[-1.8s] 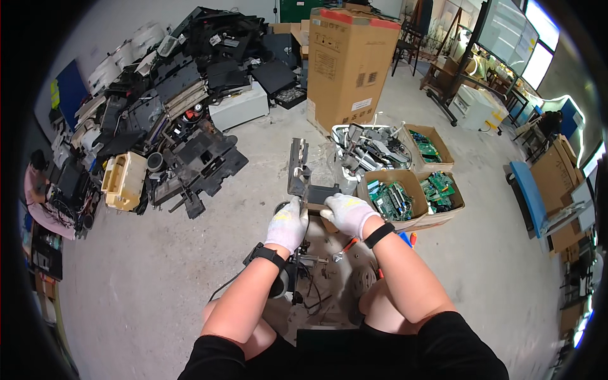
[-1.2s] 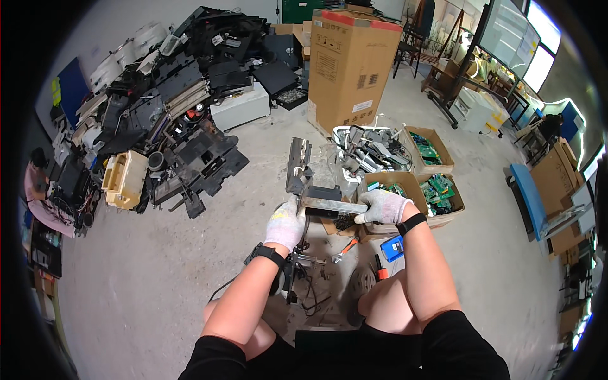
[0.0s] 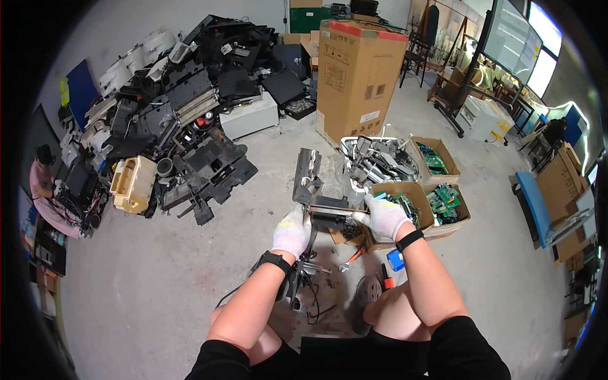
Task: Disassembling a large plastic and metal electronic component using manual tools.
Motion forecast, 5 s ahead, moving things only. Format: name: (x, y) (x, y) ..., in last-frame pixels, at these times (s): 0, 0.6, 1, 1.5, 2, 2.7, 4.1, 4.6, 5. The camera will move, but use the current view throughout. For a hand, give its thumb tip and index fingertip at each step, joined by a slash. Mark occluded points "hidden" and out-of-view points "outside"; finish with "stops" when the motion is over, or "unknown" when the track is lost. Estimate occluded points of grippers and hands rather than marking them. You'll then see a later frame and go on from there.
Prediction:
large dark chassis panel with motor and cables: (305, 227) (305, 228) (300, 227) (305, 236) (304, 237) (307, 232) (315, 229) (318, 233) (317, 234)
flat grey metal bar: (340, 212) (343, 211) (461, 179) (557, 215) hidden hidden hidden hidden hidden
left hand: (307, 217)/(299, 208) (305, 218)/(296, 209) (303, 216)/(294, 212) (310, 221)/(303, 222) (318, 233)/(317, 229) (309, 222)/(307, 214) (313, 218)/(312, 215) (323, 217)/(319, 215) (318, 215)/(316, 213)
right hand: (358, 218)/(368, 209) (359, 221)/(368, 210) (453, 180)/(447, 180) (530, 176)/(524, 157) (292, 213)/(306, 192) (299, 206)/(309, 206) (306, 204)/(313, 203) stops

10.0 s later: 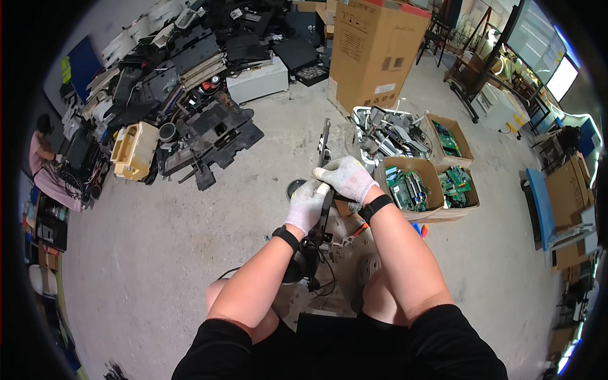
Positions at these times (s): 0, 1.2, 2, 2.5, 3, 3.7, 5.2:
left hand: (328, 185)/(325, 183) (328, 187)/(323, 185) (317, 185)/(313, 183) (318, 189)/(314, 187) (318, 189)/(313, 187) (323, 189)/(321, 184) (317, 186)/(313, 186)
right hand: (317, 173)/(325, 177) (317, 174)/(325, 178) (311, 173)/(321, 180) (309, 176)/(322, 165) (310, 176)/(322, 169) (312, 176)/(321, 181) (308, 176)/(319, 179)

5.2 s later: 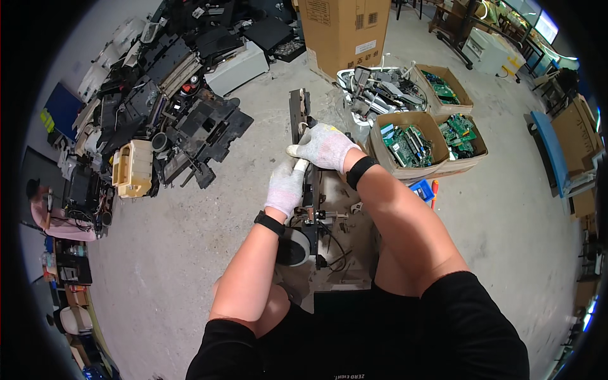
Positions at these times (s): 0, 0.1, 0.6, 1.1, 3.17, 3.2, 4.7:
left hand: (304, 160)/(301, 160) (304, 162)/(300, 161) (300, 161)/(297, 158) (296, 162)/(294, 161) (291, 129)/(299, 134) (293, 129)/(298, 134) (271, 128)/(277, 125)
right hand: (291, 152)/(304, 152) (291, 152)/(304, 151) (289, 152)/(305, 148) (287, 152)/(302, 145) (299, 157)/(306, 154) (301, 157)/(306, 154) (390, 88)/(388, 88)

